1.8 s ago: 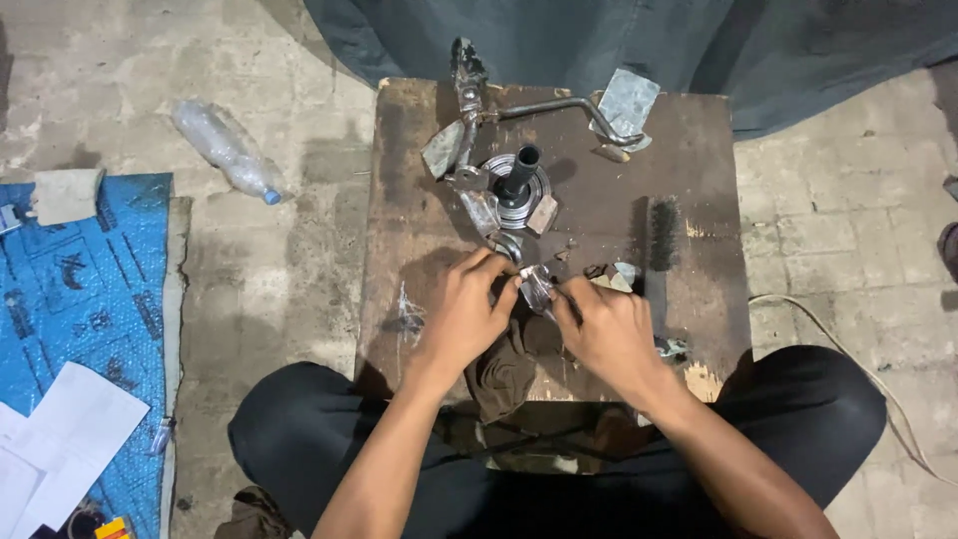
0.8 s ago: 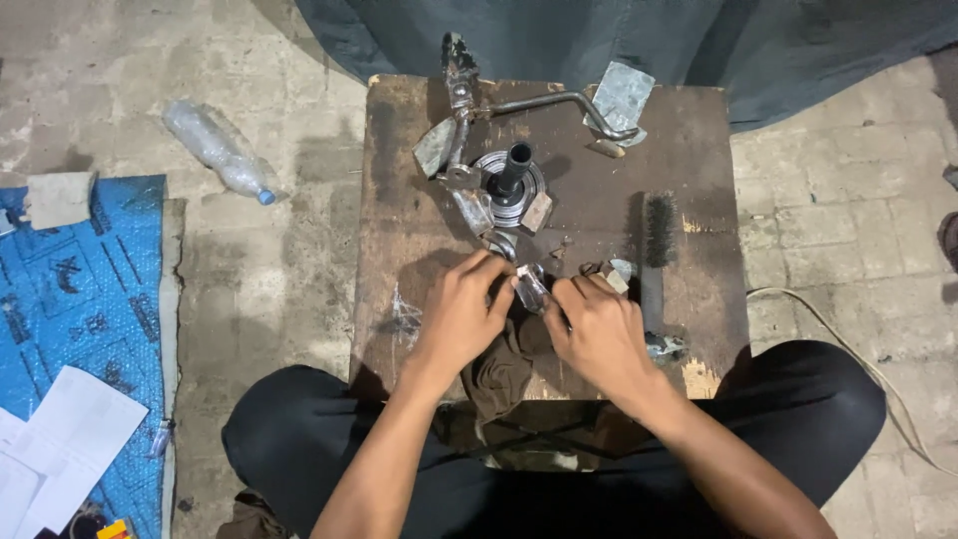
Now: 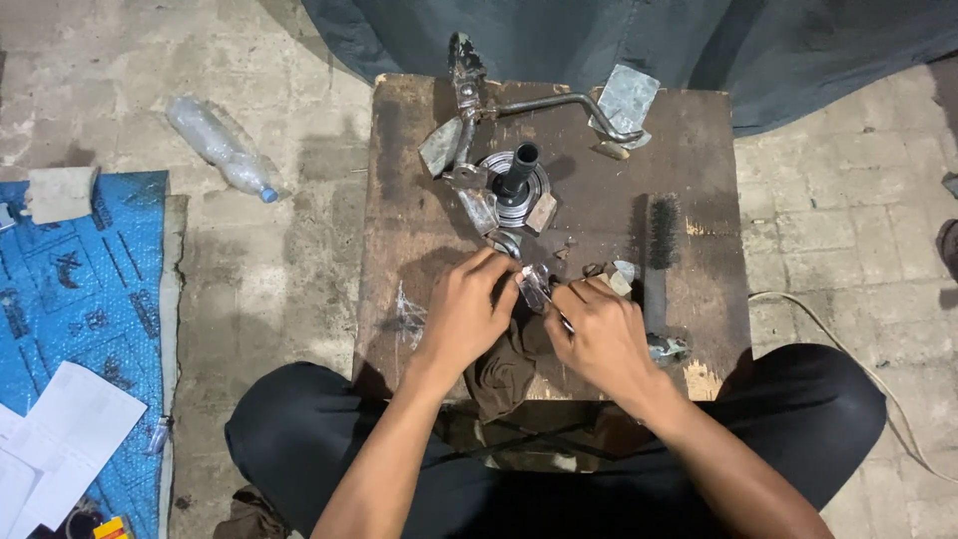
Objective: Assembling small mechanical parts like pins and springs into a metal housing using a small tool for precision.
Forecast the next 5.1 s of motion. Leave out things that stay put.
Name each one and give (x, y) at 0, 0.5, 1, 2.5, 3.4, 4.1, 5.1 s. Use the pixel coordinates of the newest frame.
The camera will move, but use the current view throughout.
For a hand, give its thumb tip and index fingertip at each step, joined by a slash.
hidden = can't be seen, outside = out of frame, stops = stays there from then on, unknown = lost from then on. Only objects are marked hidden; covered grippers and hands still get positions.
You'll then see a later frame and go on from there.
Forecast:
small flat metal blade: (560, 316) (558, 312) (554, 302) stops

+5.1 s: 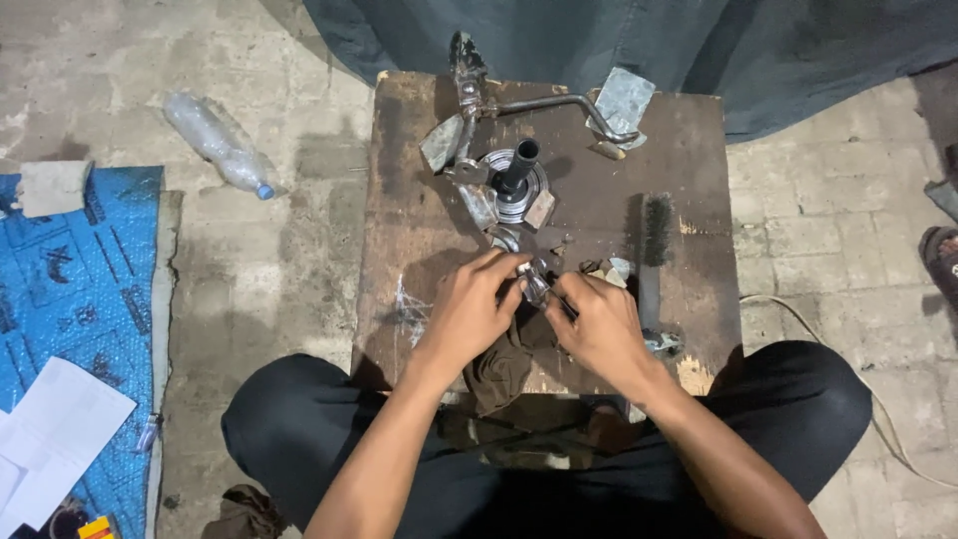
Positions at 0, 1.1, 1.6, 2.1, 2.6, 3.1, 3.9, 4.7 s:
small flat metal blade: (551, 293) (558, 300) (558, 304) (564, 307) (561, 309) (563, 307) (568, 306) (567, 298)

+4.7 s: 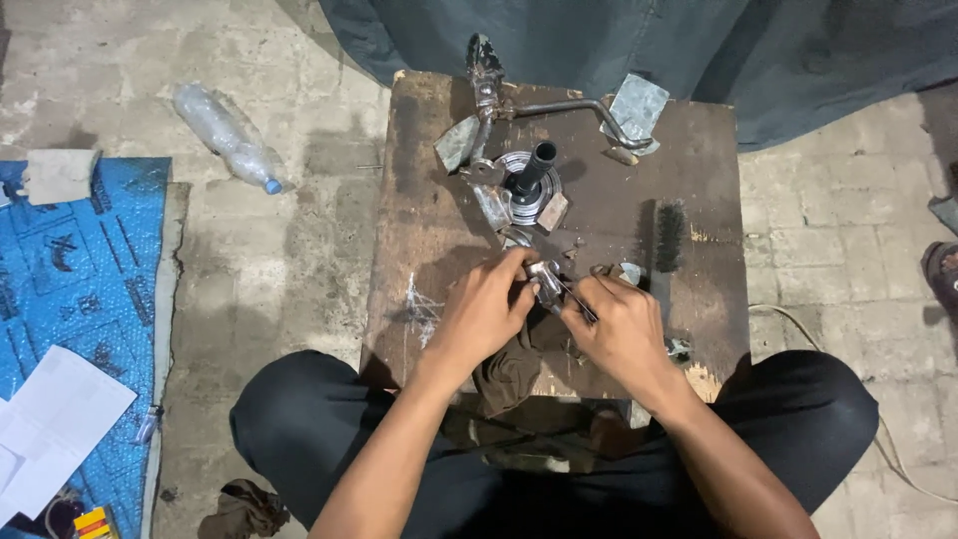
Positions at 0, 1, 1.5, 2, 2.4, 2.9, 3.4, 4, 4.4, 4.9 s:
small flat metal blade: (575, 299) (580, 292) (562, 293) (564, 293) (571, 283) (570, 283) (565, 304) (573, 295) (596, 312) (596, 334)
metal footpeg bracket with rod: (552, 295) (555, 305) (549, 294) (547, 295) (556, 310) (565, 316) (555, 308) (562, 314) (562, 321) (596, 350)
left hand: (527, 287)/(534, 261) (525, 292)/(532, 261) (535, 313)/(533, 252) (528, 314)/(530, 255) (528, 315)/(531, 256) (525, 313)/(532, 259) (525, 307)/(534, 263) (532, 315)/(530, 261) (560, 329)/(563, 286) (579, 344)/(576, 338)
right hand: (575, 302)/(582, 308) (585, 301)/(590, 298) (566, 303)/(580, 307) (564, 306)/(571, 303) (572, 292)/(570, 294) (576, 294)/(564, 289) (573, 312)/(572, 309) (578, 301)/(581, 311) (608, 319)/(614, 330) (611, 336)/(616, 346)

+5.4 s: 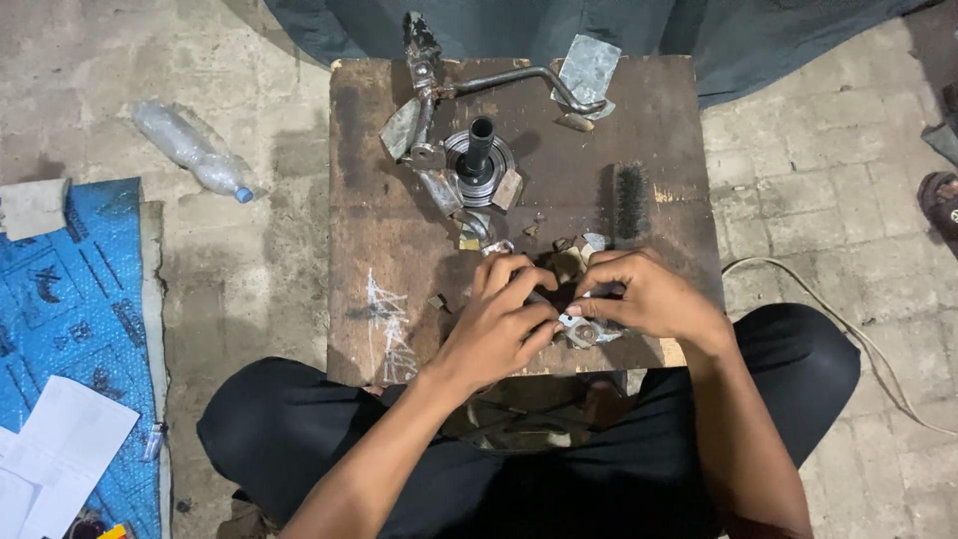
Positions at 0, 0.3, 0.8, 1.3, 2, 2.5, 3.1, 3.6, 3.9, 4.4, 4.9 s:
small flat metal blade: (567, 317) (567, 316) (568, 315) (567, 312) (565, 308) (609, 299) (618, 330) stops
metal footpeg bracket with rod: (572, 329) (572, 330) (573, 329) (574, 327) (572, 325) (572, 327) (592, 333) (592, 333) (588, 332) stops
left hand: (557, 320)/(546, 324) (555, 317)/(544, 321) (556, 317)/(547, 321) (556, 313)/(544, 321) (552, 308)/(542, 314) (559, 317)/(551, 316) (587, 349)/(604, 318) (586, 346)/(608, 318) (585, 348)/(607, 316) (587, 347)/(609, 316) (599, 354)/(613, 283)
right hand: (579, 314)/(581, 308) (576, 314)/(585, 307) (577, 314)/(587, 308) (575, 310)/(587, 304) (573, 305)/(585, 302) (621, 297)/(618, 302) (627, 340)/(617, 356) (623, 345)/(616, 363) (624, 343)/(613, 361) (623, 342)/(616, 363) (629, 341)/(624, 354)

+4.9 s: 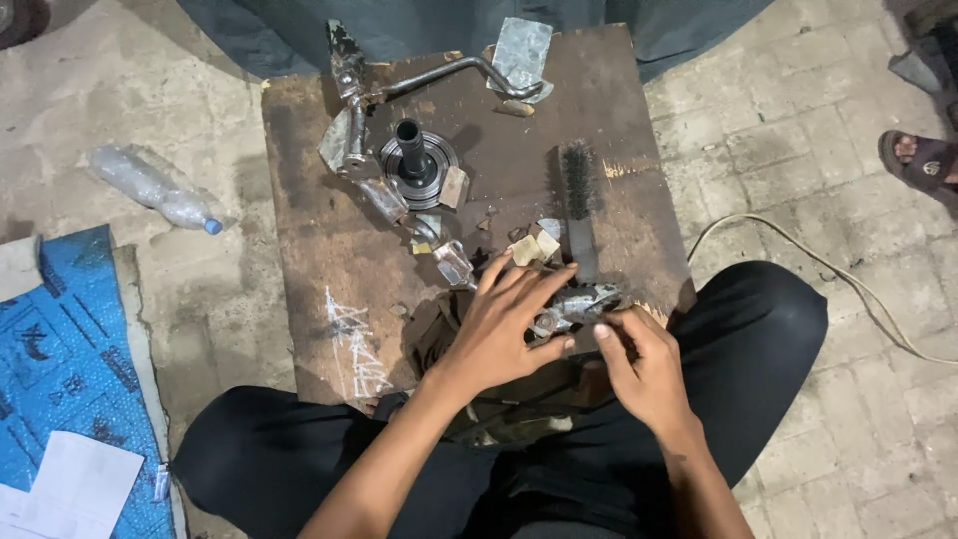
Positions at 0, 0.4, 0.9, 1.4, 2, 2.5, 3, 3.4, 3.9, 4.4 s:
left hand: (571, 341)/(575, 267) (569, 329)/(579, 273) (567, 331)/(573, 287) stops
right hand: (601, 324)/(598, 337) (589, 335)/(586, 336) (590, 335)/(582, 327) (588, 335)/(579, 327) (590, 337)/(582, 329) (588, 337)/(580, 331) (590, 331)/(579, 325) (594, 332)/(583, 327) (587, 334)/(577, 330) (584, 339)/(572, 335)

